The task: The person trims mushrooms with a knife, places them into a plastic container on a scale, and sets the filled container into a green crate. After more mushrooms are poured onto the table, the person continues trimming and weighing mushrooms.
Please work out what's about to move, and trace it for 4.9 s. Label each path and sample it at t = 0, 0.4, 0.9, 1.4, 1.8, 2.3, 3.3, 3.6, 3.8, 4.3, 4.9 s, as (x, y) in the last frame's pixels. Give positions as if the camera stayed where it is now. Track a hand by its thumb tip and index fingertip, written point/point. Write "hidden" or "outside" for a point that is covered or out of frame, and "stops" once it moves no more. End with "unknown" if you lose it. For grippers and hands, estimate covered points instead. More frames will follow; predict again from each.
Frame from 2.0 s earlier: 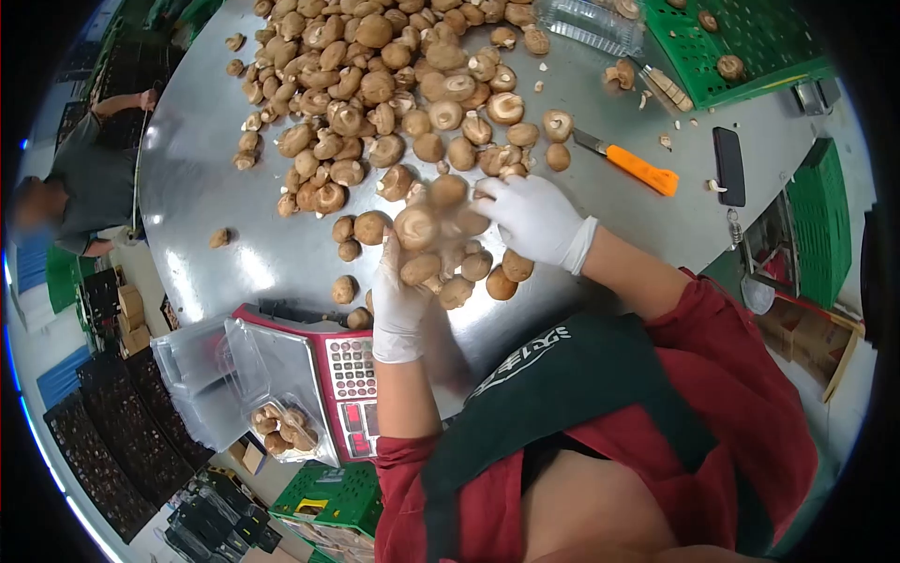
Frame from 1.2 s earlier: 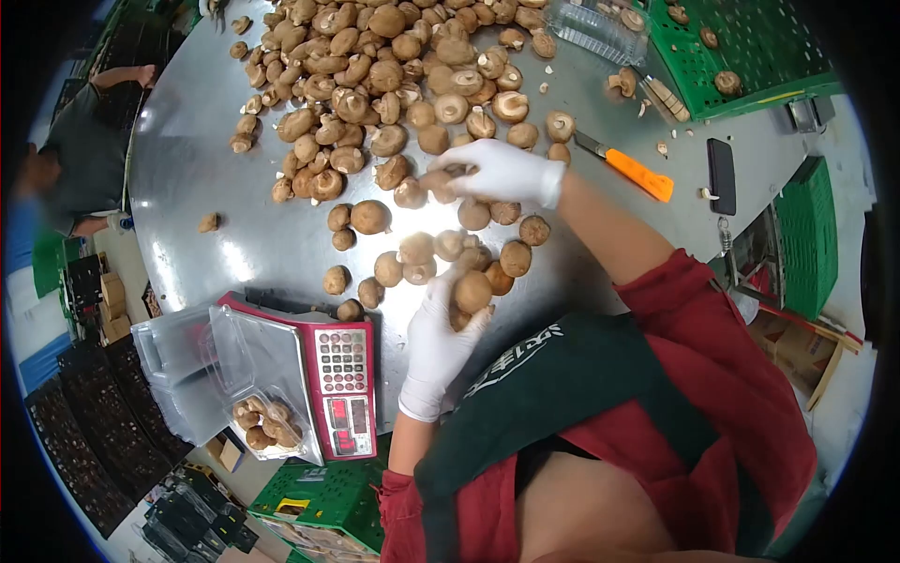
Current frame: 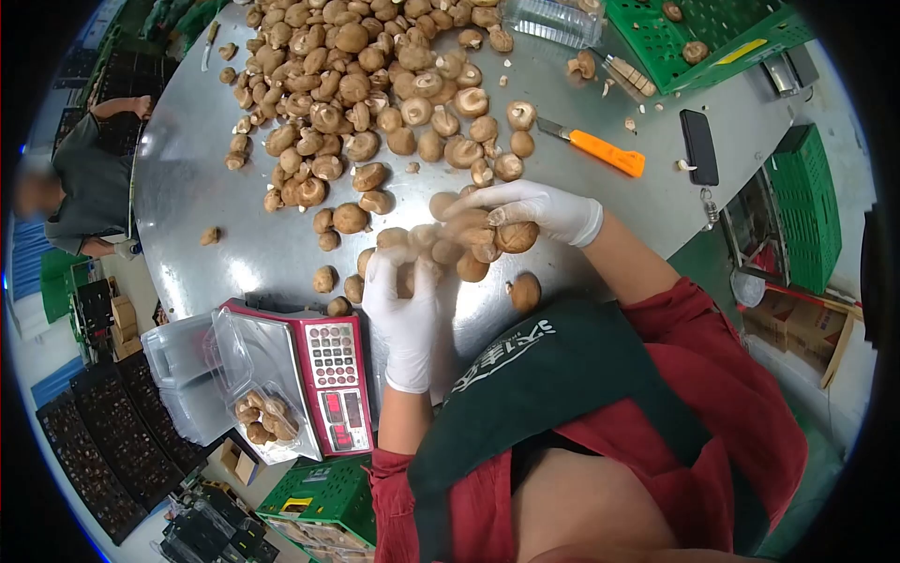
handful of brown mushrooms: (495, 234) (627, 248) hidden hidden hidden hidden hidden hidden hidden hidden hidden
handful of brown mushrooms: hidden hidden (506, 248) (501, 243) (554, 245) hidden hidden hidden hidden hidden hidden
handful of small brown mushrooms: hidden hidden (390, 242) (359, 296) (355, 281) (388, 248) (409, 169) (372, 217) (375, 238) (444, 253) (508, 244)
handful of large brown mushrooms: hidden hidden hidden hidden hidden hidden (465, 153) (446, 157) (440, 200) (521, 198) (674, 286)
left hand: (419, 260)/(415, 257) (407, 305)/(398, 302) (394, 241)/(388, 220) (371, 291)/(362, 280) (366, 281)/(358, 261) (396, 256)/(388, 227) (428, 181)/(410, 142) (388, 230)/(362, 185) (389, 251)/(362, 202) (436, 241)/(445, 217) (471, 201)/(535, 207)
right hand: (479, 217)/(448, 214) (631, 263)/(613, 244) (510, 257)/(482, 231) (492, 234)/(459, 222) (554, 252)/(521, 230) (555, 233)/(540, 209) (502, 190)/(487, 159) (448, 174)/(433, 150) (433, 195)/(413, 181) (516, 166)/(481, 168) (672, 261)/(658, 271)

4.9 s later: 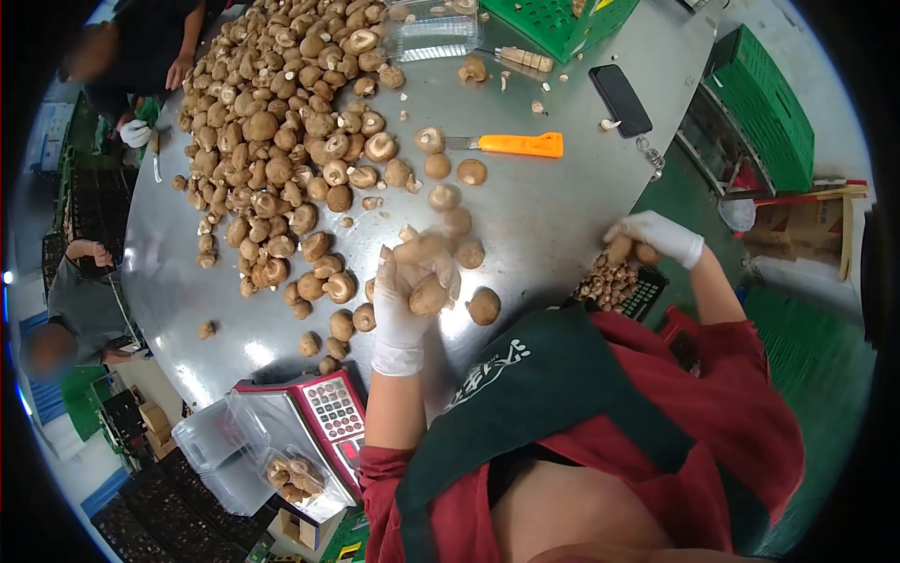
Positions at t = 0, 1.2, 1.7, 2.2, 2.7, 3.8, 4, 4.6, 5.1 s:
handful of small brown mushrooms: (426, 274) (371, 192) (359, 317) (367, 343) (381, 348) (381, 436) (377, 430) (367, 441) (298, 476)
handful of brown mushrooms: hidden hidden (354, 184) (336, 216) (358, 233) (282, 299) (277, 332) (371, 319) (405, 358)
left hand: (377, 249)/(444, 231) (389, 204)/(371, 171) (338, 317)/(361, 282) (355, 337)/(367, 312) (377, 336)/(379, 311) (379, 428)/(373, 410) (374, 421)/(367, 403) (364, 429)/(357, 413) (307, 469)/(290, 464)
right hand: (621, 226)/(613, 239) (529, 245)/(518, 231) (367, 215)/(348, 201) (322, 223)/(316, 215) (338, 207)/(325, 225) (281, 314)/(277, 300) (254, 329)/(261, 333) (361, 321)/(358, 313) (405, 361)/(376, 345)

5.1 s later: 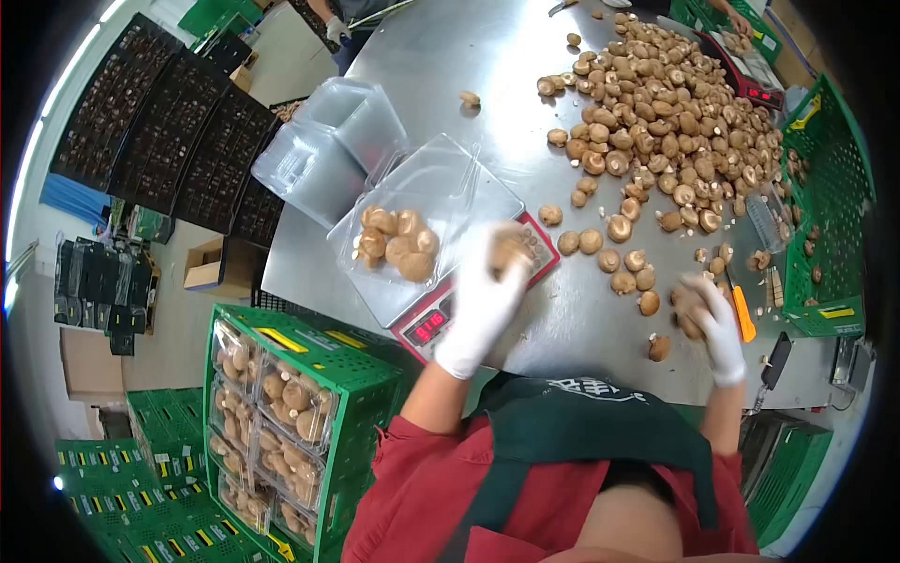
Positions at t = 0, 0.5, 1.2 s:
handful of small brown mushrooms: (512, 251) (407, 223) (418, 217)
left hand: (516, 258)/(513, 235) (337, 250)/(325, 231) (366, 268)/(350, 245)
right hand: (691, 309)/(682, 283) (417, 223)/(402, 203) (483, 180)/(468, 162)

